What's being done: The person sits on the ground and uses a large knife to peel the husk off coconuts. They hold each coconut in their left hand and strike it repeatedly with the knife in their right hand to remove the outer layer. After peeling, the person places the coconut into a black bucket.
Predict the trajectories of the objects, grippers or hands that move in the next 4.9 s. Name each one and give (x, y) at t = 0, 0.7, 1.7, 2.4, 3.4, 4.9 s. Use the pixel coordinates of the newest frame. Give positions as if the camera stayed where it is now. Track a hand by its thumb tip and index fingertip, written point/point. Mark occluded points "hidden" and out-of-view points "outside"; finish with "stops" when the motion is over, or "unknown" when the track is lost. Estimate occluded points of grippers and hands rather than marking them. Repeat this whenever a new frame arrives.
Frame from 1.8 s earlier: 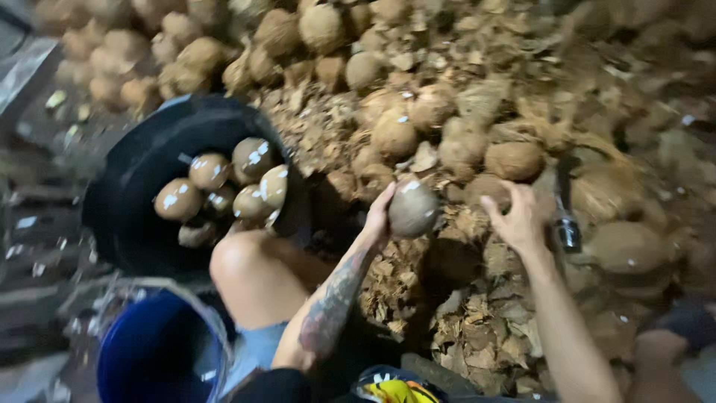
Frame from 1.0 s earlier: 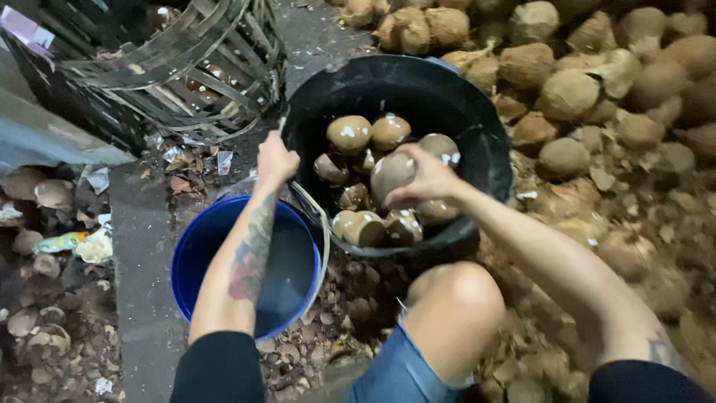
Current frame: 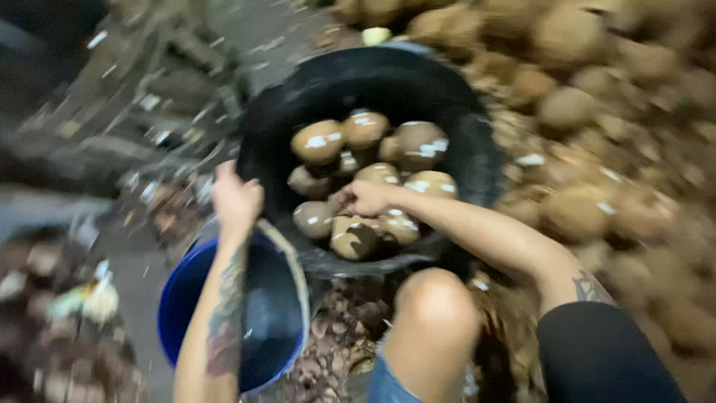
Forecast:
round brown coconut: (587, 293) (587, 293) (629, 295) outside outside (593, 393)
left hand: (258, 189)/(243, 167) (518, 182)/(536, 158) (586, 249)/(571, 248) (576, 348)/(568, 348) outside (574, 342)/(564, 341)
right hand: (349, 223)/(344, 218) (619, 378)/(616, 370) outside outside outside outside

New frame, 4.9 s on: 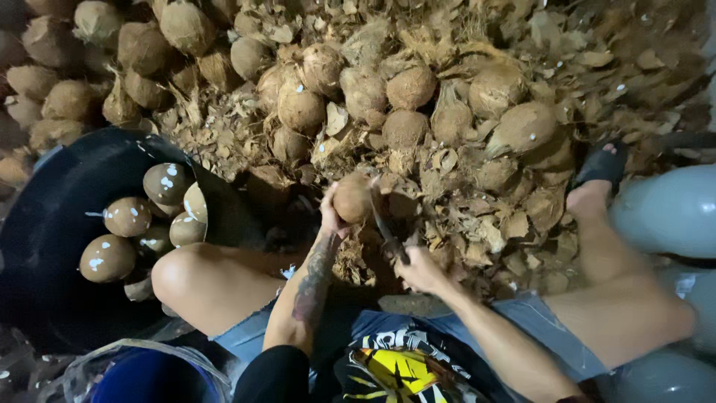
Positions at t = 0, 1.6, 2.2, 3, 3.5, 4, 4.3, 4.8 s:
round brown coconut: (354, 198) (359, 220) (364, 215) (369, 217) (369, 219) (360, 209) (365, 201) (359, 207)
large black-handled knife: (385, 227) (388, 246) (414, 223) (396, 267) (396, 264) (469, 282) (397, 232) (487, 303)
left hand: (344, 182)/(358, 184) (356, 196)/(359, 194) (345, 195)/(364, 198) (364, 195)/(371, 200) (370, 195)/(368, 203) (343, 188)/(361, 190) (347, 189)/(365, 190) (339, 188)/(362, 187)
right hand: (403, 273)/(410, 282) (392, 281)/(399, 277) (418, 279)/(420, 262) (407, 276)/(430, 284) (404, 288)/(415, 288) (413, 276)/(415, 286) (408, 292)/(407, 284) (410, 285)/(416, 290)

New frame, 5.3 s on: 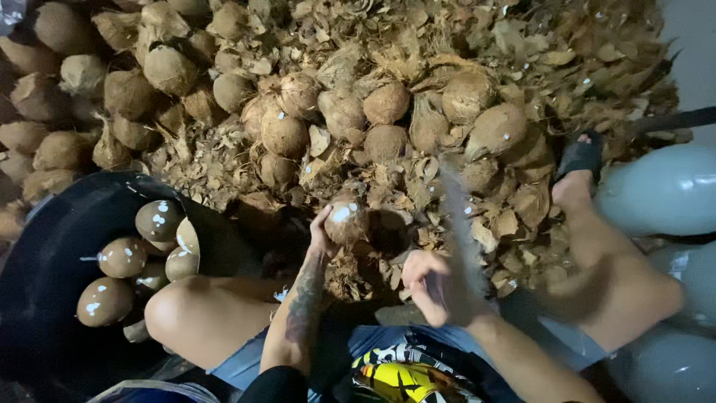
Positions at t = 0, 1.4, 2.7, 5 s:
large black-handled knife: (463, 246) (454, 201) (472, 311) (466, 291)
right hand: (425, 265)/(426, 269) (423, 270)/(425, 295) (405, 285)/(408, 281) (397, 285)/(401, 282)

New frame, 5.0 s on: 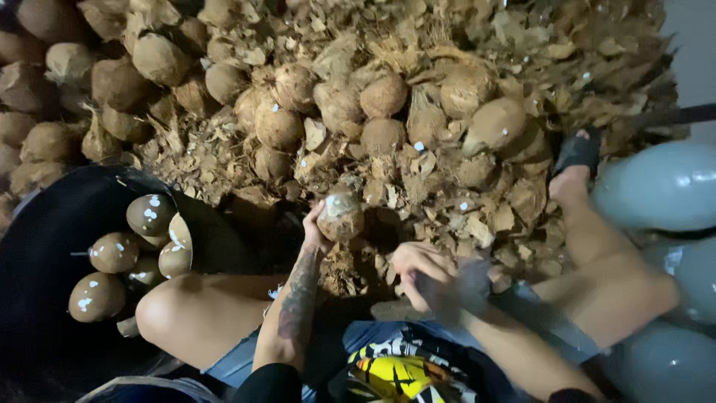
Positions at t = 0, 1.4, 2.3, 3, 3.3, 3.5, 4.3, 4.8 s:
round brown coconut: (340, 217) (346, 225) (342, 216) (347, 211) (348, 219) (347, 221) (355, 215) (347, 215)
large black-handled knife: (462, 288) (532, 312) (410, 255) (392, 226) (465, 295) (410, 250) (390, 239) (379, 240)
left hand: (323, 201)/(341, 199) (323, 201)/(341, 202) (314, 194)/(341, 190) (328, 203)/(336, 196) (333, 199)/(351, 200) (327, 199)/(347, 200) (341, 198)/(358, 198) (332, 196)/(345, 194)
right hand: (393, 280)/(396, 277) (423, 296)/(428, 304) (405, 290)/(406, 293) (404, 274)/(404, 270) (404, 282)/(408, 285) (408, 285)/(409, 294) (396, 287)/(400, 297) (386, 282)/(395, 288)

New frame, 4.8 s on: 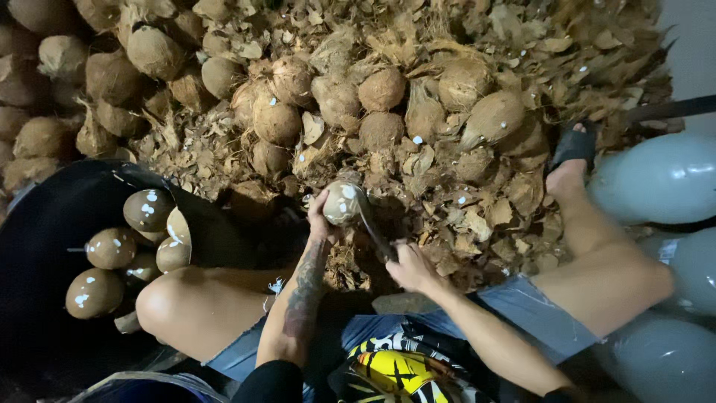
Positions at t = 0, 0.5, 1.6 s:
large black-handled knife: (375, 229) (455, 278) (478, 298)
left hand: (328, 186)/(340, 184) (331, 192)/(351, 197) (330, 189)/(348, 193)
right hand: (382, 270)/(391, 276) (404, 267)/(415, 276) (395, 267)/(401, 264)

